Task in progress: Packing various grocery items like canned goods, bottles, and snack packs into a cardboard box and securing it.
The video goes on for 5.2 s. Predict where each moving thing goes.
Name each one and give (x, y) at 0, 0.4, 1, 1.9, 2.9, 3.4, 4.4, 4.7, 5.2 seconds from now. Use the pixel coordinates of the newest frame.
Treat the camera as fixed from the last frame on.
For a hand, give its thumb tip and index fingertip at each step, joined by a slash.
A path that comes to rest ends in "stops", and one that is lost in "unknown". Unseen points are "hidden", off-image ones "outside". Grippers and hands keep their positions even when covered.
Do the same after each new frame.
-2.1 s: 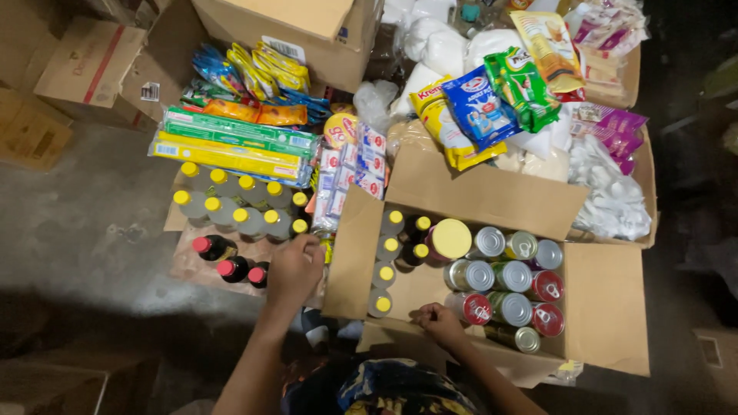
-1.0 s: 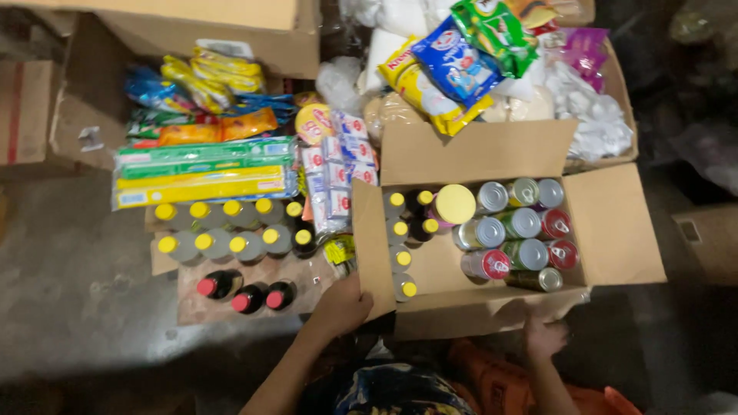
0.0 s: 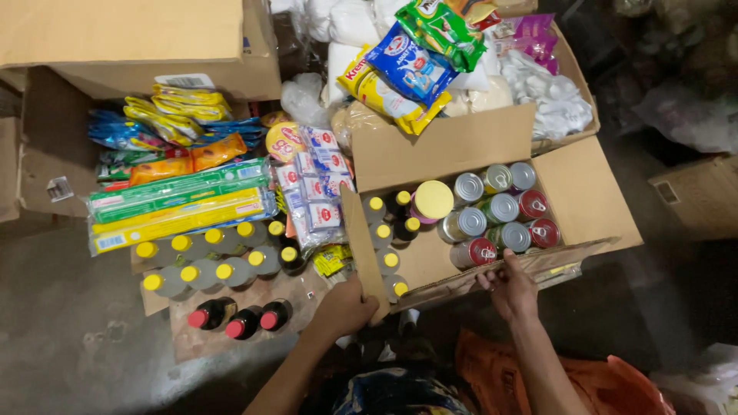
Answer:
dark sauce bottle with yellow cap: (292, 258) (292, 258) (292, 258) (274, 267) (481, 261) (458, 259) (431, 253) (430, 257) (424, 257)
left hand: (374, 298)/(363, 285) (372, 304)/(347, 267) (364, 318)/(358, 276) (271, 267)/(263, 252) (469, 253)/(465, 225) (460, 260)/(453, 248) (427, 268)/(414, 244) (440, 269)/(419, 256) (407, 263)/(405, 257)
right hand: (508, 252)/(505, 260) (521, 316)/(507, 307) (465, 356)/(466, 347) unknown

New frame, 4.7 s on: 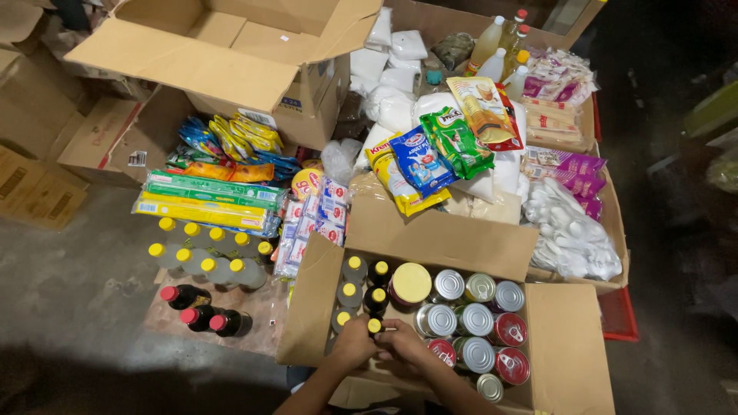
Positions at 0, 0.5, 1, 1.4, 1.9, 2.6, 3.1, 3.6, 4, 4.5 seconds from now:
dark sauce bottle with yellow cap: (265, 251) (265, 251) (265, 251) (265, 251) (265, 251) (283, 237) (259, 235) (285, 242) (402, 328) hidden
left hand: (383, 348)/(371, 327) (358, 328)/(362, 323) (341, 334)/(339, 325) (324, 336)/(323, 321) (265, 282)/(266, 273) (292, 243)/(275, 241) (258, 231)/(244, 227) (279, 247)/(275, 227) (391, 351)/(399, 318) (389, 379)/(388, 360)
right hand: (376, 334)/(378, 325) (381, 329)/(386, 324) (387, 324)/(388, 319) (404, 300)/(392, 313) (402, 326)/(395, 331) (413, 351)/(411, 347) (402, 340)/(401, 337) (375, 294)/(376, 284) (383, 344)/(392, 306) (382, 379)/(388, 349)

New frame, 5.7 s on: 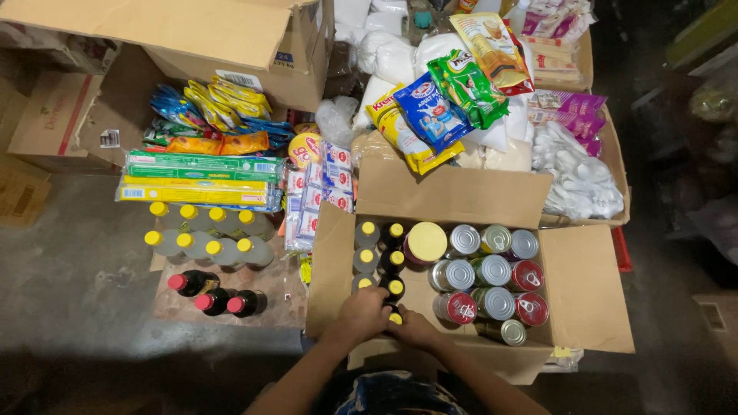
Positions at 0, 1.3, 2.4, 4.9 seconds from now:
yellow Go noodle cup: (307, 150) (307, 150) (307, 150) (310, 129)
left hand: (389, 309)/(384, 301) (383, 308)/(375, 286) (305, 197)/(289, 184) (307, 131)/(297, 116)
right hand: (382, 323)/(395, 310) (432, 337)/(436, 313) (423, 342)/(427, 332) (408, 328)/(414, 318)

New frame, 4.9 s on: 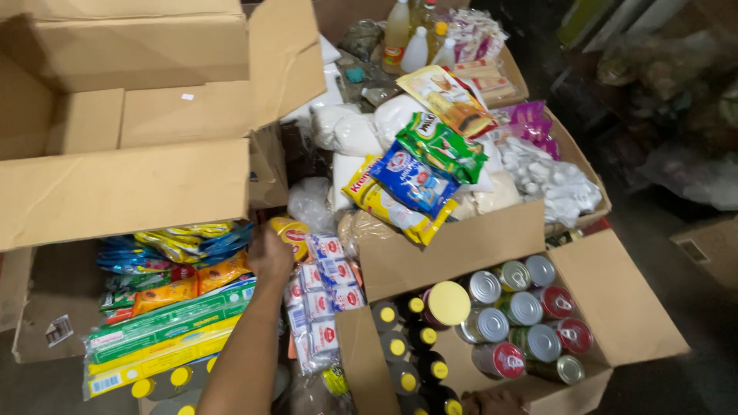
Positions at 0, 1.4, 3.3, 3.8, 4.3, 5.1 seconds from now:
yellow Go noodle cup: (289, 239) (477, 360) (452, 343) stops
yellow Go noodle cup: hidden (303, 253) (282, 231) (298, 235) (279, 221) (462, 382)
left hand: (287, 244)/(271, 232) (473, 376)/(461, 357) (289, 222)/(292, 235) (306, 252)/(303, 238) (285, 233)/(303, 245) (428, 386)/(433, 395)
right hand: (472, 411)/(471, 393) (484, 368)/(474, 366) unknown

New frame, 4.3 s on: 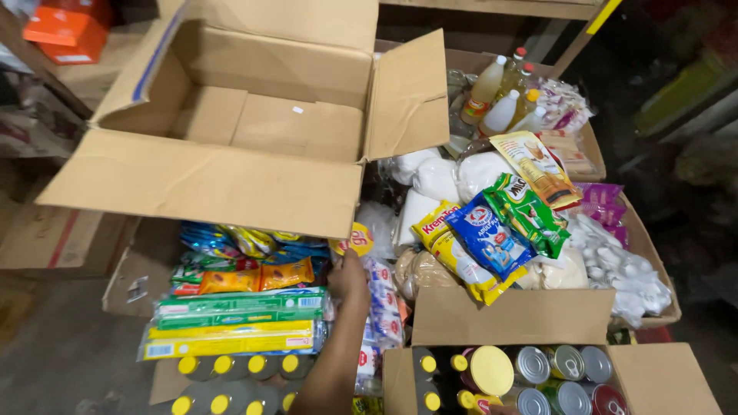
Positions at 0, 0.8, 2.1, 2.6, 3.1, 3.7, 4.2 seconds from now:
yellow Go noodle cup: (352, 241) outside outside outside outside outside outside
left hand: (350, 253)/(361, 269) outside outside outside outside outside outside
right hand: (479, 402)/(480, 396) outside outside outside outside outside outside

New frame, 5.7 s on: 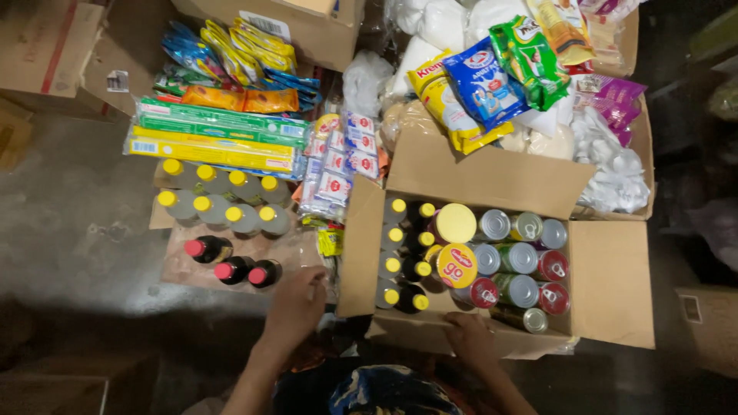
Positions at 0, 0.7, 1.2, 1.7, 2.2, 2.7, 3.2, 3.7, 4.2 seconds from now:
dark sauce bottle with red cap: (234, 270) (227, 270) (234, 277) (215, 351) (241, 310) (237, 251) (440, 312) (462, 310) (479, 309)
dark sauce bottle with red cap: (264, 274) (264, 274) (264, 274) (259, 271) (340, 288) (474, 311) (480, 311) (487, 314) (495, 316)
left hand: (319, 284)/(321, 269) (237, 267)/(238, 253) (226, 285)/(220, 276) (199, 359)/(182, 355) (232, 322)/(220, 308) (220, 265)/(203, 241) (444, 323)/(440, 299) (475, 311)/(473, 300) (484, 314)/(484, 297)
right hand: (449, 328)/(448, 315) (450, 330)/(455, 314) (356, 312)/(361, 285) (267, 284)/(257, 272) (370, 306)/(364, 286) (490, 331)/(494, 310) (495, 324)/(503, 309) (497, 320)/(499, 308) (492, 325)/(496, 307)

